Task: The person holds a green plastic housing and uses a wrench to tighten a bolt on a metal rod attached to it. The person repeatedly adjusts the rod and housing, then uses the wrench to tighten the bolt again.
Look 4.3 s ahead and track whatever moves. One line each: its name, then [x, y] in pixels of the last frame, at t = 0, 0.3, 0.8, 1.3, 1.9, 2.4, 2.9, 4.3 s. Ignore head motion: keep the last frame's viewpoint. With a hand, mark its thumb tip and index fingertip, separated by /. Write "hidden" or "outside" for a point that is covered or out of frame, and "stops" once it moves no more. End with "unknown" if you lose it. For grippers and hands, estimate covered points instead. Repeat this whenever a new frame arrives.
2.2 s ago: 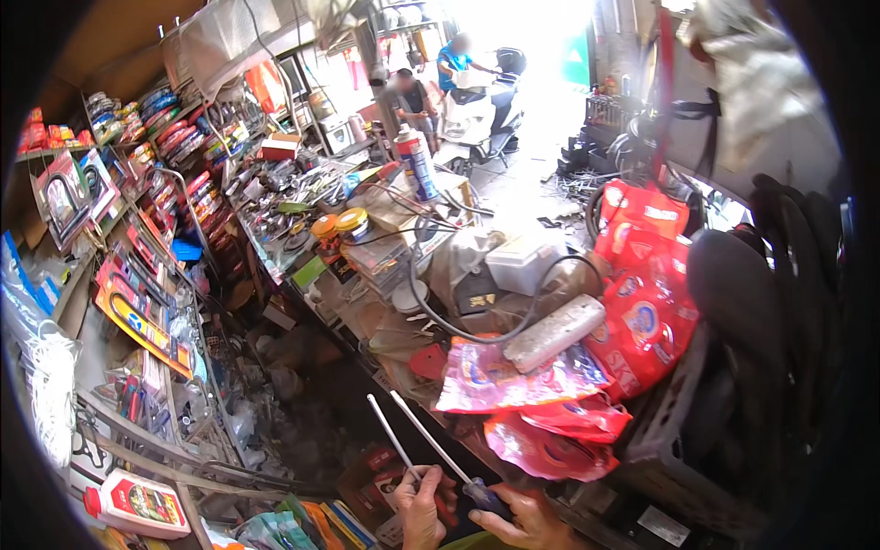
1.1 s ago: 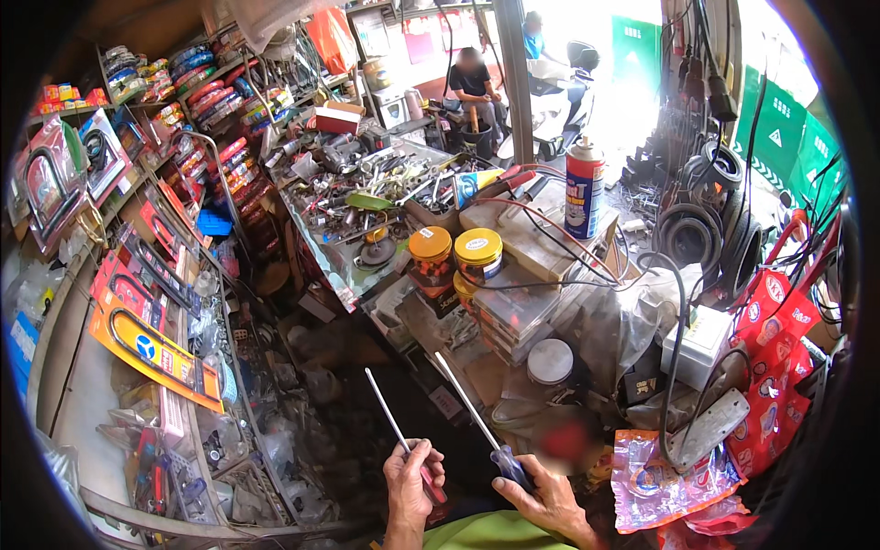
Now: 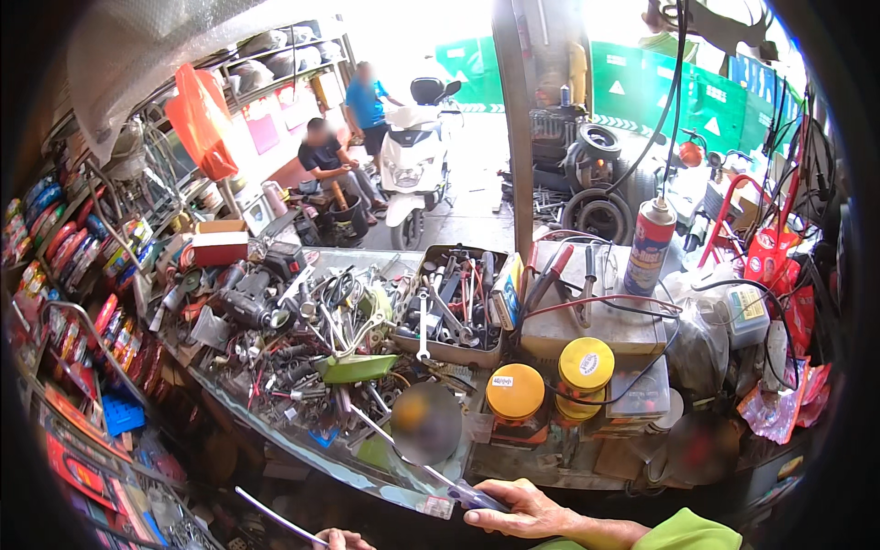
red-handled screwdriver: [296, 529] [294, 509] [346, 492] [289, 406] [236, 302] [245, 268] [312, 279] [349, 306]
blue-handled screwdriver: [447, 483] [437, 466] [480, 427] [464, 398] [465, 348] [454, 313] [435, 314] [446, 311]
left hand: [347, 519]/[355, 524] [332, 484]/[340, 489] [365, 482]/[371, 486] [314, 414]/[317, 421] [227, 306]/[256, 322] [242, 270]/[255, 282] [310, 272]/[329, 280] [244, 263]/[256, 255]
right hand: [465, 517]/[460, 507] [450, 500]/[450, 497] [497, 463]/[496, 460] [443, 436]/[452, 430] [436, 381]/[460, 366] [429, 334]/[453, 324] [409, 332]/[433, 319] [343, 353]/[360, 319]

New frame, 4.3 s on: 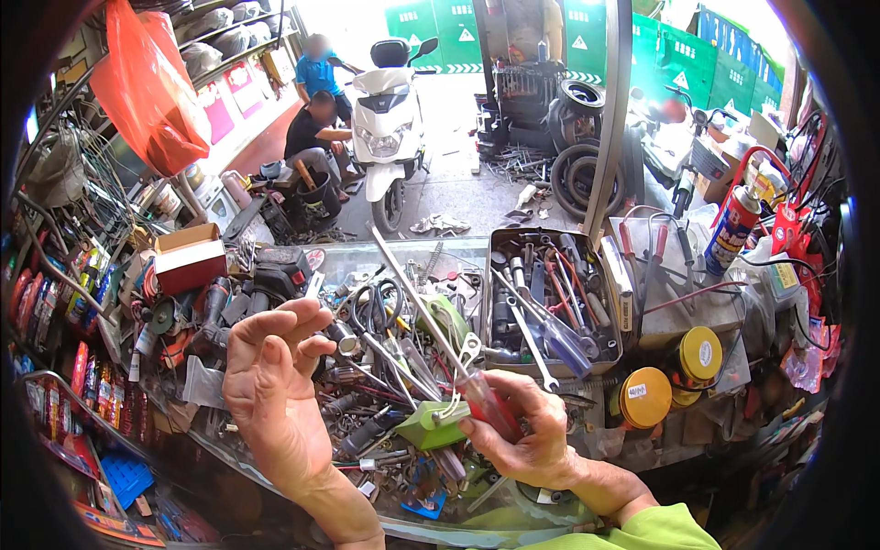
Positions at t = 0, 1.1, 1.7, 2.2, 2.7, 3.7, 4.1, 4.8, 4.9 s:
red-handled screwdriver: [451, 355] [389, 409] [390, 403] [408, 395] [545, 361] [598, 330] [580, 324] [574, 330] [574, 330]
green mirror housing with metal arm: [436, 423] [436, 423] [436, 423] [436, 423] [436, 423] [457, 411] [409, 405] [385, 394] [379, 402]
left hand: [270, 344]/[281, 316] [260, 317]/[274, 315] [252, 320]/[262, 321] [236, 325]/[254, 318] [208, 345]/[234, 336] [470, 364]/[456, 348] [386, 344]/[403, 326] [315, 330]/[351, 328] [307, 341]/[341, 339]
right hand: [463, 426]/[480, 373] [443, 458]/[447, 414] [451, 451]/[454, 408] [469, 432]/[480, 387] [567, 424]/[601, 386] [597, 384]/[618, 351] [582, 356]/[598, 337] [564, 405]/[581, 389] [526, 429]/[541, 413]

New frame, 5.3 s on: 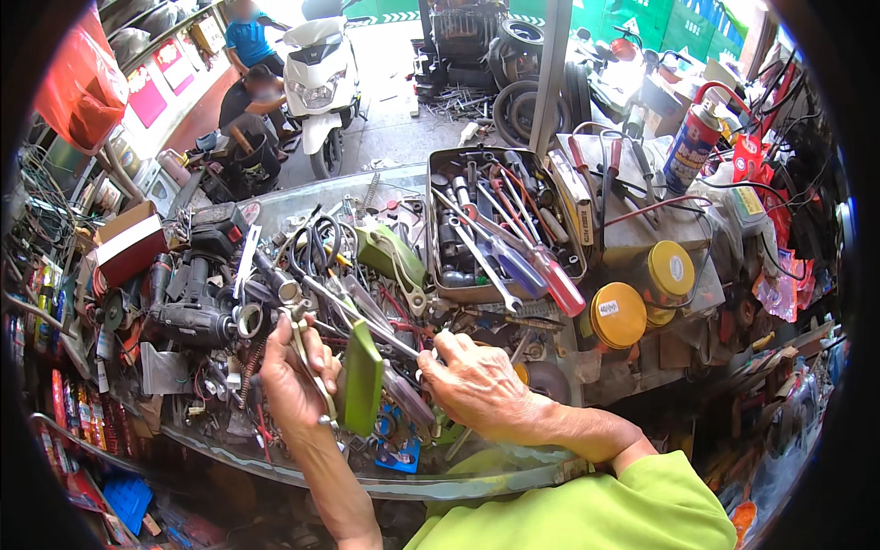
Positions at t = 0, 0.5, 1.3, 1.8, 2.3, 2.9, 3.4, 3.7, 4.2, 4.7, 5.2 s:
green mirror housing with metal arm: [359, 378] [395, 390] [405, 408] [353, 409] [313, 392] [334, 384] [344, 388] [348, 388] [348, 389] [340, 393] [324, 409]
small dull open-end wrench: [440, 334] [436, 350] [446, 321] [441, 330] [438, 307] [442, 313] stops
left hand: [273, 317]/[309, 315] [335, 321]/[345, 326] [333, 326]/[364, 324] [302, 328]/[342, 309] [253, 325]/[276, 314] [273, 324]/[300, 312] [283, 319]/[313, 313] [289, 317]/[322, 308] [297, 319]/[321, 312] [286, 325]/[314, 316] [259, 358]/[281, 340]
right hand: [435, 386]/[429, 357] [445, 358]/[442, 329] [478, 366]/[484, 349] [462, 348]/[458, 333] [442, 368]/[445, 355] [495, 310]/[505, 297] [511, 304]/[502, 286] [505, 312]/[508, 300] [543, 306]/[552, 297] [535, 367]/[543, 359] [450, 386]/[453, 374]

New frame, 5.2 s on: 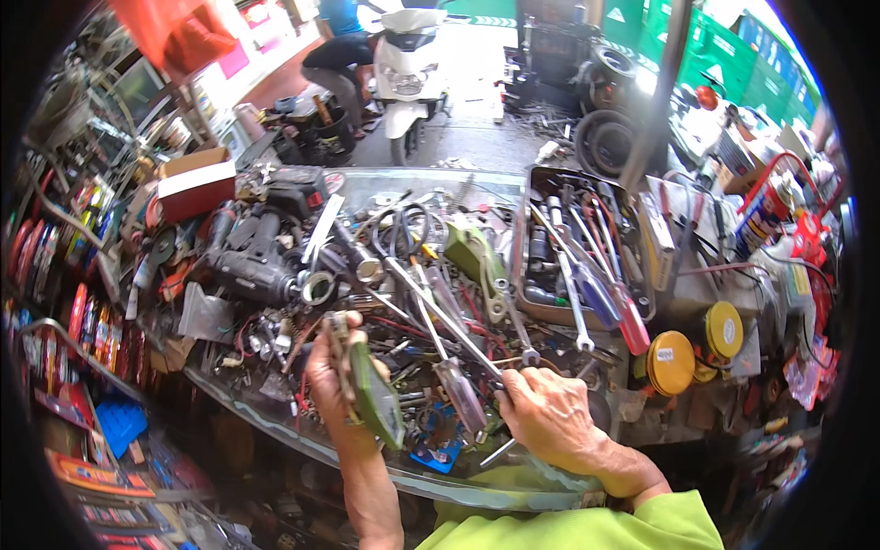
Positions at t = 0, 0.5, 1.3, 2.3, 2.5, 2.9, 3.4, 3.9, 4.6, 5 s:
green mirror housing with metal arm: [373, 393] [437, 419] [421, 421] [432, 426] [437, 428] [444, 427] [439, 438] [432, 451] [441, 458] [453, 440]
large double open-end wrench: hidden hidden hidden hidden hidden [608, 198] [527, 346] [504, 357] [546, 353] [644, 383]
left hand: [319, 328]/[349, 316] [396, 329]/[430, 342] [377, 329]/[412, 346] [385, 331]/[420, 347] [394, 332]/[430, 350] [395, 333]/[433, 347] [383, 336]/[427, 350] [381, 350]/[429, 366] [404, 361]/[449, 385] [394, 356]/[437, 367]
right hand: [504, 397]/[511, 386] [501, 390]/[510, 376] [483, 391]/[501, 380] [583, 251]/[585, 239] [585, 258]/[591, 245] [599, 216]/[613, 223] [566, 332]/[545, 324] [545, 351]/[523, 338] [599, 340]/[574, 329] [627, 383]/[604, 385]

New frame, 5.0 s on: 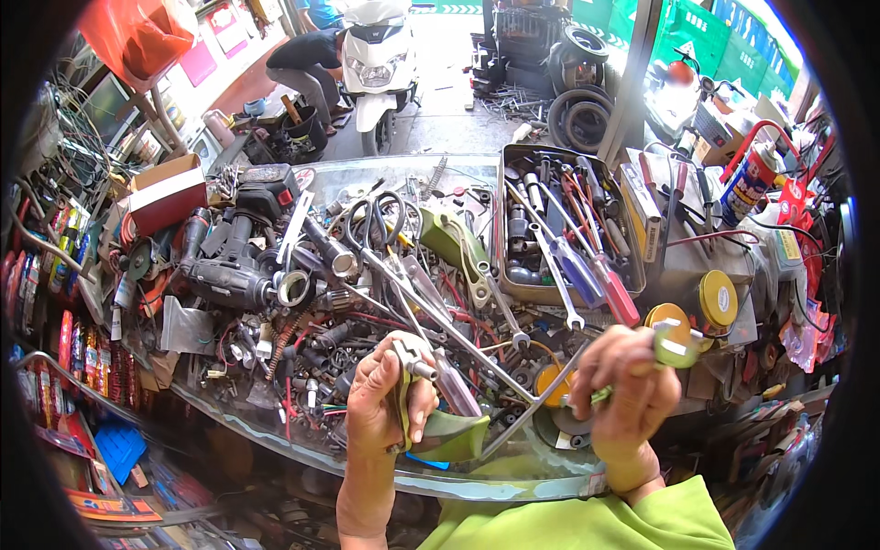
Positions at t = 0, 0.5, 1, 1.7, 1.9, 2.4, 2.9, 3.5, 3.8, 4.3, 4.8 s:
red-handled screwdriver: [597, 257] [597, 257] [597, 257] [597, 257] [597, 257] [590, 257] [590, 253] [492, 358] [466, 389] [462, 391] [471, 388]
green mirror housing with metal arm: [448, 436] [467, 435] [472, 354] [424, 322] [413, 326] [400, 327] [391, 312] [350, 295] [373, 315] [356, 309] [331, 322]
large double open-end wrench: [646, 360] [483, 392] [584, 259] [556, 261] [549, 261] [533, 263] stops
left hand: [377, 353]/[424, 361] [441, 380]/[451, 362] [379, 298]/[400, 299] [345, 317]/[362, 309] [345, 319]/[356, 314] [370, 336]/[351, 318] [378, 346]/[369, 328] [344, 334]/[339, 315] [321, 333]/[329, 308] [334, 333]/[333, 312] [323, 354]/[294, 333]
right hand: [627, 361]/[603, 366] [483, 405]/[477, 368] [576, 271]/[590, 258] [525, 283]/[527, 265] [539, 269]/[537, 248] [603, 290]/[614, 276] [601, 281]/[611, 268] [591, 394]/[590, 353] [552, 416]/[562, 373] [544, 418]/[554, 376] [577, 391]/[559, 366]

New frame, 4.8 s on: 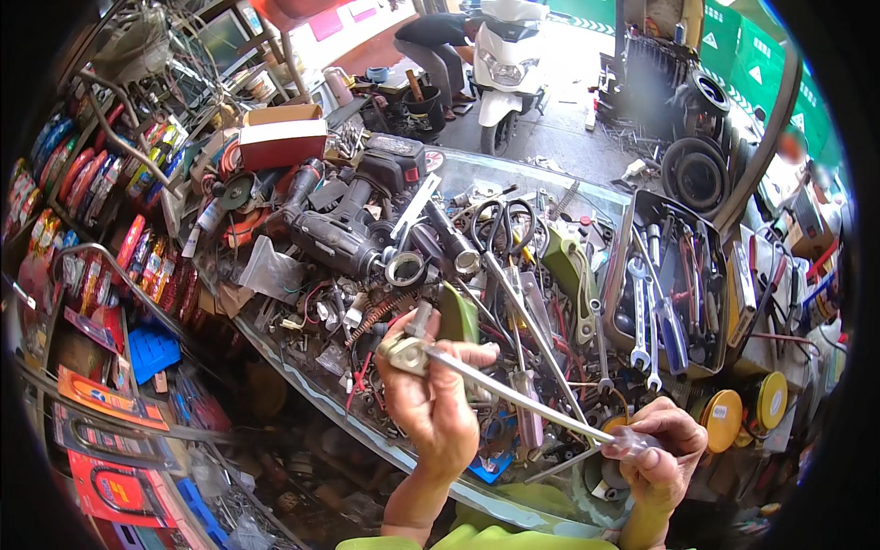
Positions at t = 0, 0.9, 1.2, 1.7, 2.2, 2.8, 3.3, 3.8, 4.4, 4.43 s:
red-handled screwdriver: [557, 417] [552, 405] [583, 368] [575, 423] [547, 457] [569, 470] [609, 469] [653, 434] [674, 379] [674, 378]
green mirror housing with metal arm: [458, 319] [446, 426] [463, 440] [455, 504] [456, 521] [460, 507] [486, 500] [534, 493] [560, 474] [562, 471]
left hand: [443, 349]/[413, 317] [403, 448]/[338, 403] [319, 418]/[353, 386] [377, 416]/[382, 350] [380, 439]/[414, 416] [378, 433]/[437, 418] [452, 406]/[493, 402] [507, 393]/[535, 355] [555, 349]/[592, 329] [544, 348]/[586, 325]
right hand: [650, 450]/[639, 422] [632, 433]/[616, 418] [653, 415]/[638, 398] [659, 447]/[645, 423] [635, 479]/[634, 444] [643, 498]/[655, 457] [662, 505]/[680, 471] [691, 480]/[692, 449] [601, 472]/[628, 444] [602, 467]/[628, 441]

